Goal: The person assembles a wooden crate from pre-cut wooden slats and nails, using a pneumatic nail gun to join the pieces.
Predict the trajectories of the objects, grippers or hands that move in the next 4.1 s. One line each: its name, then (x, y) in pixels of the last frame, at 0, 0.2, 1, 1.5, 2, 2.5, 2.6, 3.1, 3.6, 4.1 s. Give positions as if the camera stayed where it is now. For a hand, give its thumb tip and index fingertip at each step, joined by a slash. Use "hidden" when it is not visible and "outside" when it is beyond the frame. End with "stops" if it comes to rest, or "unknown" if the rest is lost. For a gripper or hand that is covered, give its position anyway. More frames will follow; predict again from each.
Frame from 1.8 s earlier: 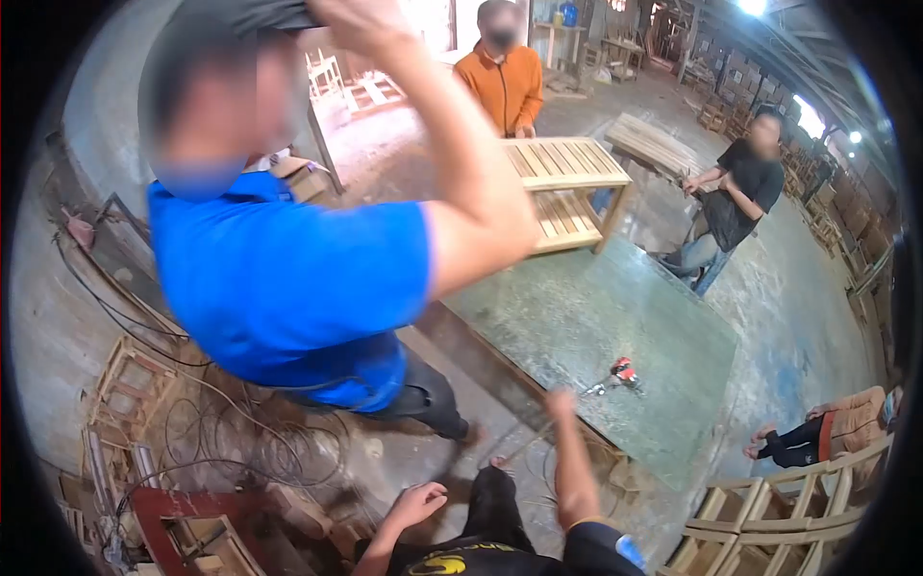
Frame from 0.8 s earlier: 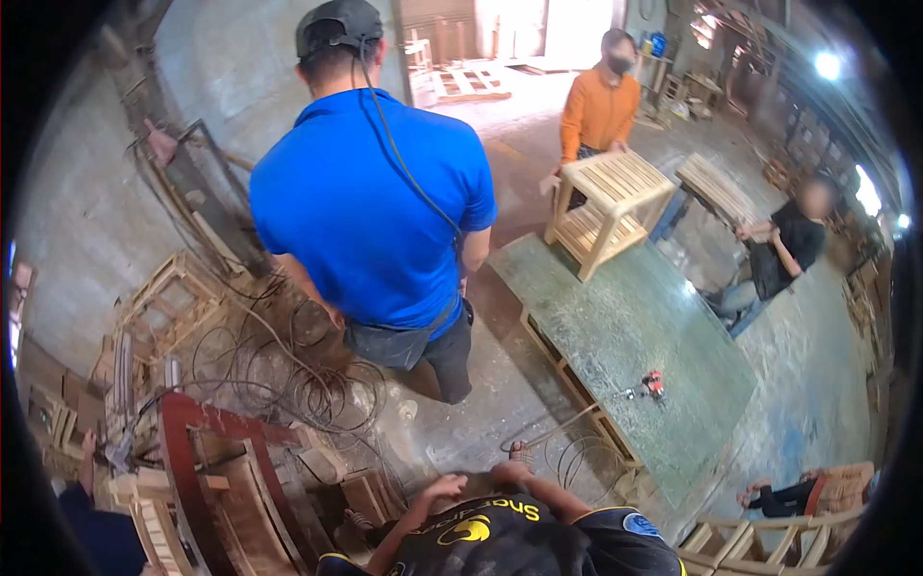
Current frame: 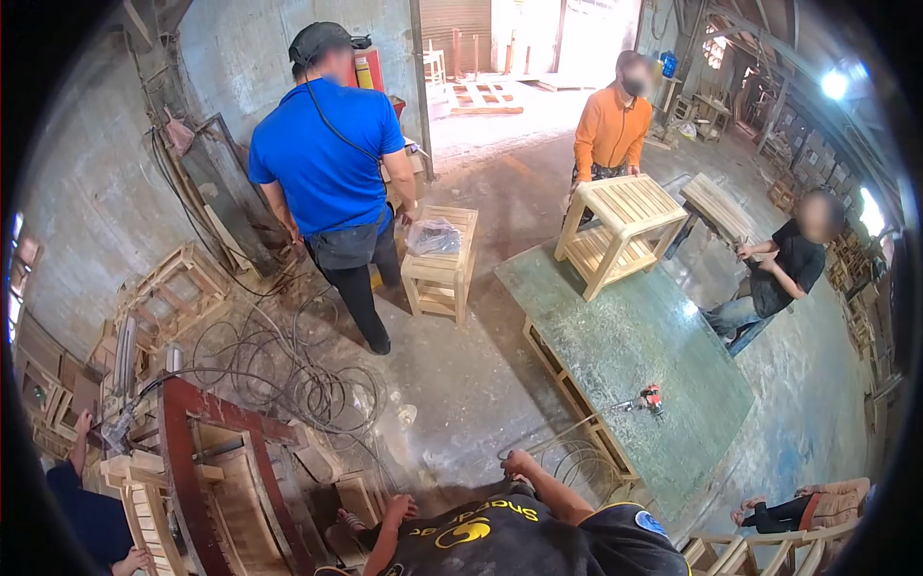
left hand: (409, 496)/(413, 501) (415, 500)/(417, 504) (409, 492)/(414, 497) (406, 493)/(404, 498) (405, 483)/(405, 489) (412, 477)/(414, 481) (415, 478)/(417, 482) (427, 470)/(426, 474) (479, 420)/(477, 425) (449, 378)/(453, 384)
right hand: (502, 465)/(508, 466) (496, 461)/(501, 463) (498, 470)/(501, 469) (492, 458)/(492, 452) (498, 448)/(502, 452) (504, 445)/(507, 449) (504, 445)/(507, 448) (516, 444)/(518, 451) (560, 449)/(558, 453) (642, 268)/(636, 279)

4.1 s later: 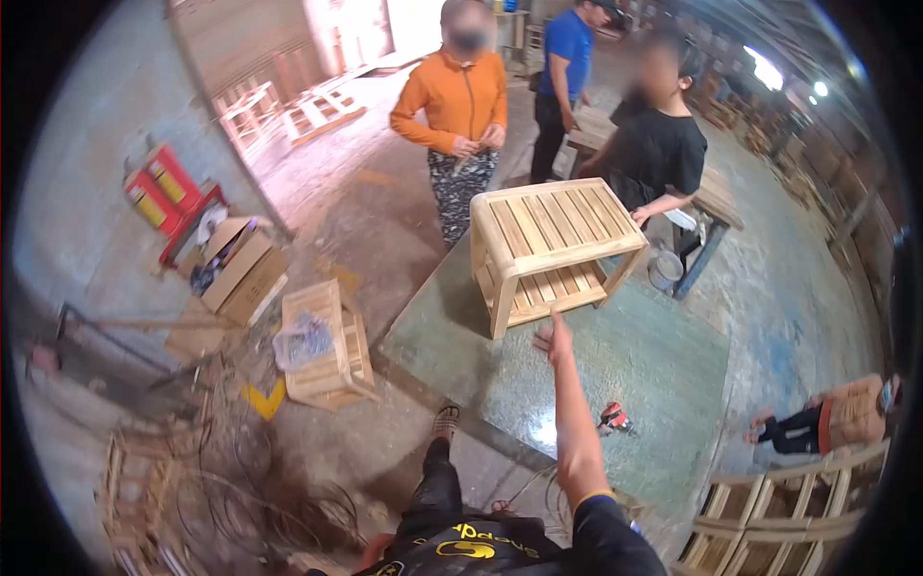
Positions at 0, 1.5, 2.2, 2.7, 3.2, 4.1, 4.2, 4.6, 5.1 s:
left hand: (385, 525)/(392, 528) (470, 328)/(466, 333) (490, 494)/(487, 491) outside outside unknown
right hand: (554, 316)/(551, 323) (543, 389)/(549, 397) (390, 520)/(393, 522) outside unknown

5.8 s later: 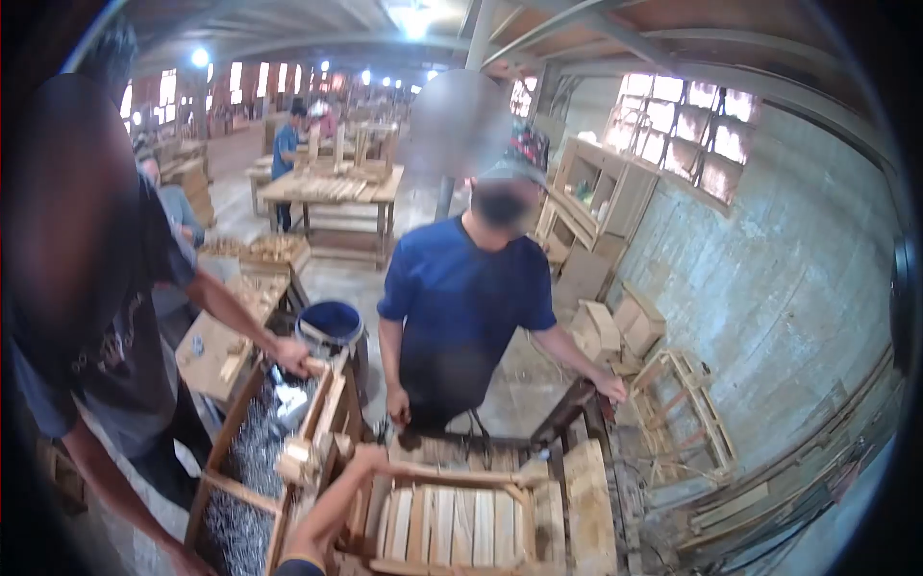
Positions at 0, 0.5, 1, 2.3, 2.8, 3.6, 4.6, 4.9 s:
slatted wooden stool frame: (450, 521) (450, 521) (509, 517) hidden hidden hidden hidden hidden
left hand: (401, 471)/(379, 457) (430, 477)/(391, 470) (499, 476)/(416, 451) unknown
right hand: (448, 553)/(449, 555) (495, 563)/(502, 566) outside unknown

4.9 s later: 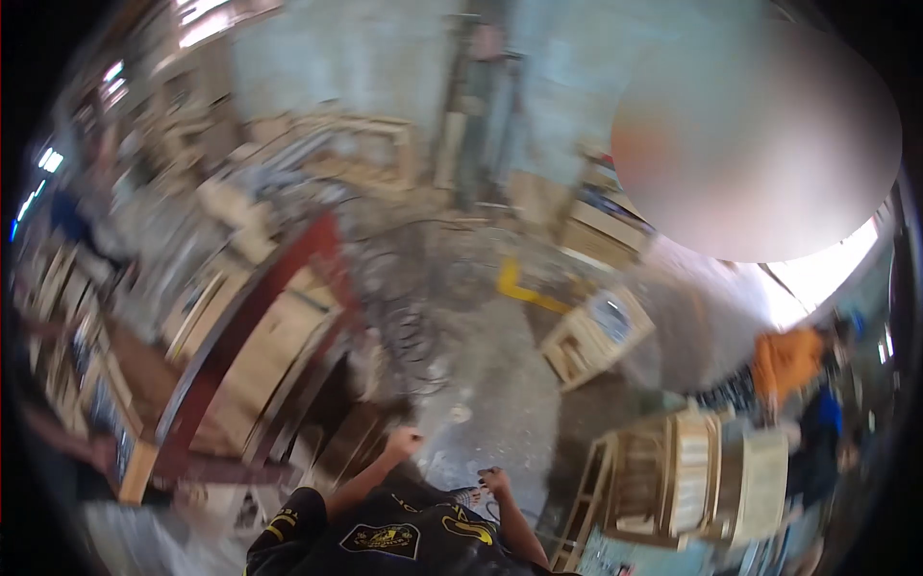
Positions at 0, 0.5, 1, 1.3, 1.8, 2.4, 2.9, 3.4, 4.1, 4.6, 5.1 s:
left hand: (421, 441)/(420, 433) (185, 404)/(187, 409) (184, 391)/(185, 402) (212, 348)/(204, 341) (265, 327)/(254, 304) (263, 327)/(253, 306) (259, 323)/(251, 314) (180, 384)/(180, 391) (177, 404)/(179, 411) (182, 405)/(184, 417) (182, 405)/(188, 414)
right hand: (478, 472)/(479, 474) (348, 417)/(354, 416) (247, 288)/(254, 284) (253, 287)/(260, 287) (330, 363)/(338, 361) (360, 429)/(366, 441) (363, 346)/(363, 348) (255, 274)/(261, 273) (261, 285)/(265, 281) stops

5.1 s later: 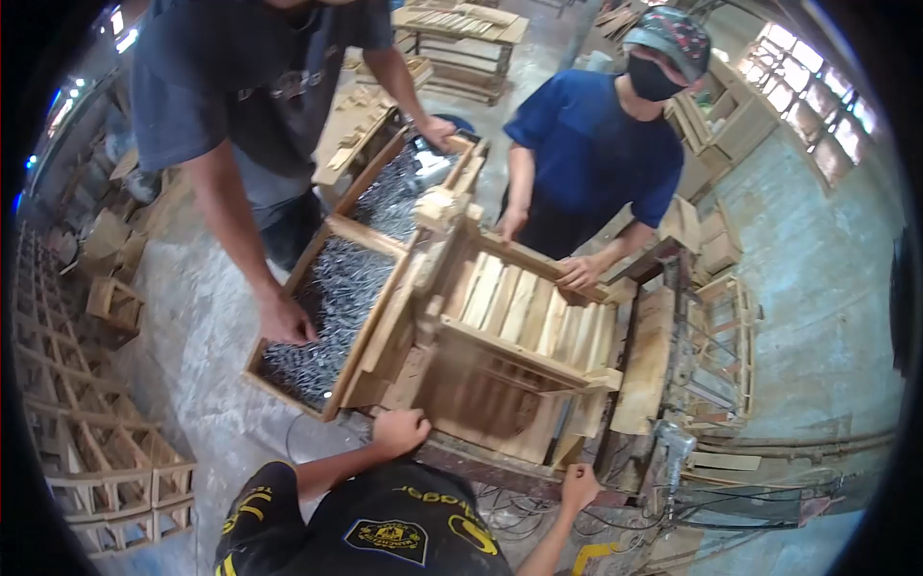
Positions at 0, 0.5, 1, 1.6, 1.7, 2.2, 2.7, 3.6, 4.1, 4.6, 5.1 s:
silver pneumatic driver gun: (674, 444) (674, 444) (674, 444) (674, 444) (672, 443) (659, 435) (643, 433) (641, 435) (641, 435) (641, 436) (585, 406)
handful of metal screws: hidden hidden hidden (343, 294) (346, 295) (418, 361) (504, 431) hidden hidden hidden hidden
left hand: (425, 424)/(417, 422) (360, 302)/(358, 286) (367, 294)/(363, 286) (343, 281)/(346, 288) (342, 279)/(347, 287) (326, 293)/(323, 287) (505, 412)/(510, 420) (599, 292)/(593, 294) (595, 286)/(587, 285) stops
right hand: (575, 467)/(577, 470) (573, 467)/(577, 471) (574, 466)/(579, 467) (683, 469)/(704, 465) (676, 466)/(694, 458) (648, 446)/(652, 438) (634, 443)/(638, 438) (565, 383)/(568, 384) (562, 385)/(565, 383) (664, 428)/(655, 429) (618, 412)/(589, 413)

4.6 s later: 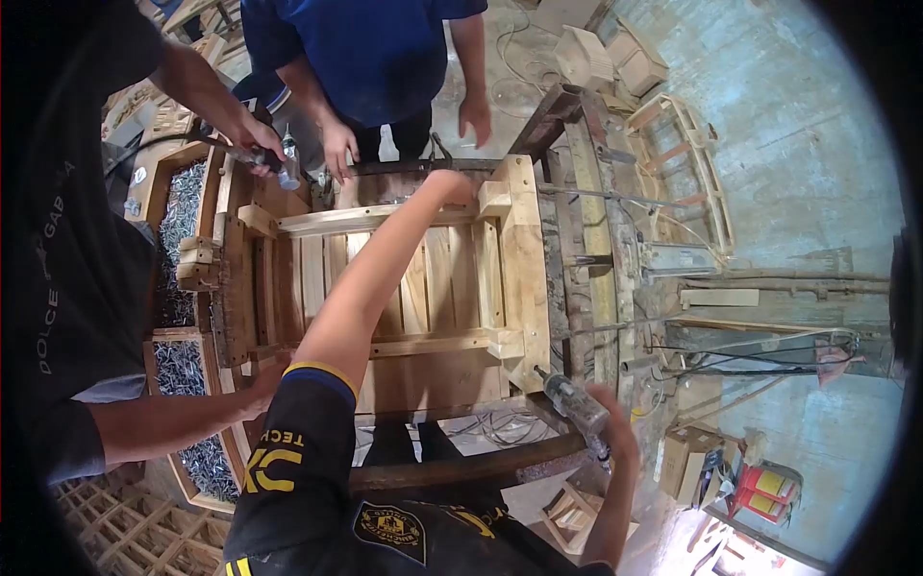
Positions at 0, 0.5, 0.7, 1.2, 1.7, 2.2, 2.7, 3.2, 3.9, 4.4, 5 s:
silver pneumatic driver gun: (578, 408) (471, 422) (458, 396) (478, 401) (470, 378) (476, 379) (474, 388) (520, 449) (531, 420) (535, 382) (528, 373)
handful of metal screws: hidden hidden hidden hidden hidden hidden (386, 352) (454, 414) (471, 375) (485, 353) (489, 345)
left hand: (462, 199)/(457, 201) (455, 199)/(454, 200) (456, 200)/(453, 201) (460, 199)/(466, 204) (458, 198)/(464, 201) (455, 202)/(460, 206) (394, 324)/(394, 337) (451, 401)/(464, 410) (465, 364)/(474, 383) (479, 339)/(487, 351) (478, 335)/(489, 344)
right hand: (604, 404)/(595, 397) (504, 443)/(466, 447) (474, 400)/(457, 404) (490, 388)/(478, 388) (486, 375)/(471, 376) (487, 373)/(472, 378) (488, 392)/(476, 396) (495, 486)/(508, 463) (513, 452)/(518, 435) (521, 415)/(529, 404) (520, 404)/(521, 393)

